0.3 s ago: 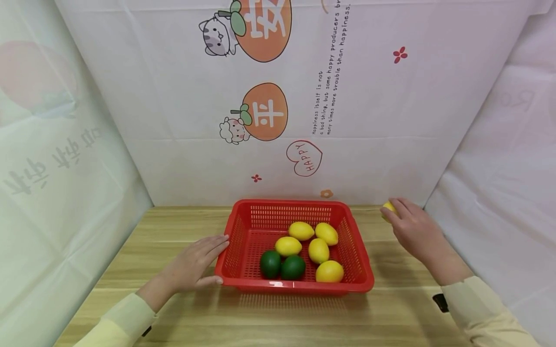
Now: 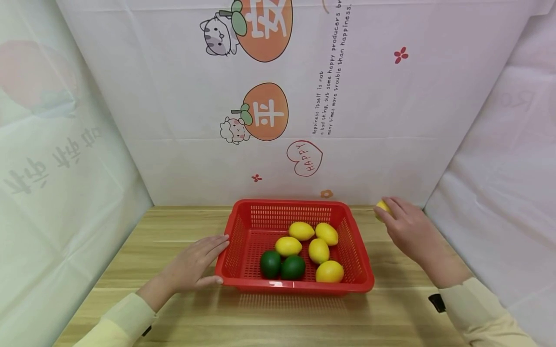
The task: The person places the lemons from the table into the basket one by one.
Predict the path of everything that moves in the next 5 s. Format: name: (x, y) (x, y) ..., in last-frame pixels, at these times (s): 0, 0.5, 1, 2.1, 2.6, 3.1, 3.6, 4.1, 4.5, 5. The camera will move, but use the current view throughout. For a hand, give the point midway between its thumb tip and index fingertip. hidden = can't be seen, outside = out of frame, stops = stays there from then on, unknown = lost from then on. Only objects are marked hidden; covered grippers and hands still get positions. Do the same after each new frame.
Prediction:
yellow lemon: (383, 207) (369, 207) (355, 212) (326, 236) (317, 246) (312, 251) (312, 254) (313, 257) (307, 263) (307, 261)
right hand: (387, 212) (373, 214) (361, 221) (331, 244) (325, 256) (318, 260) (316, 262) (318, 266) (320, 262) (322, 258)

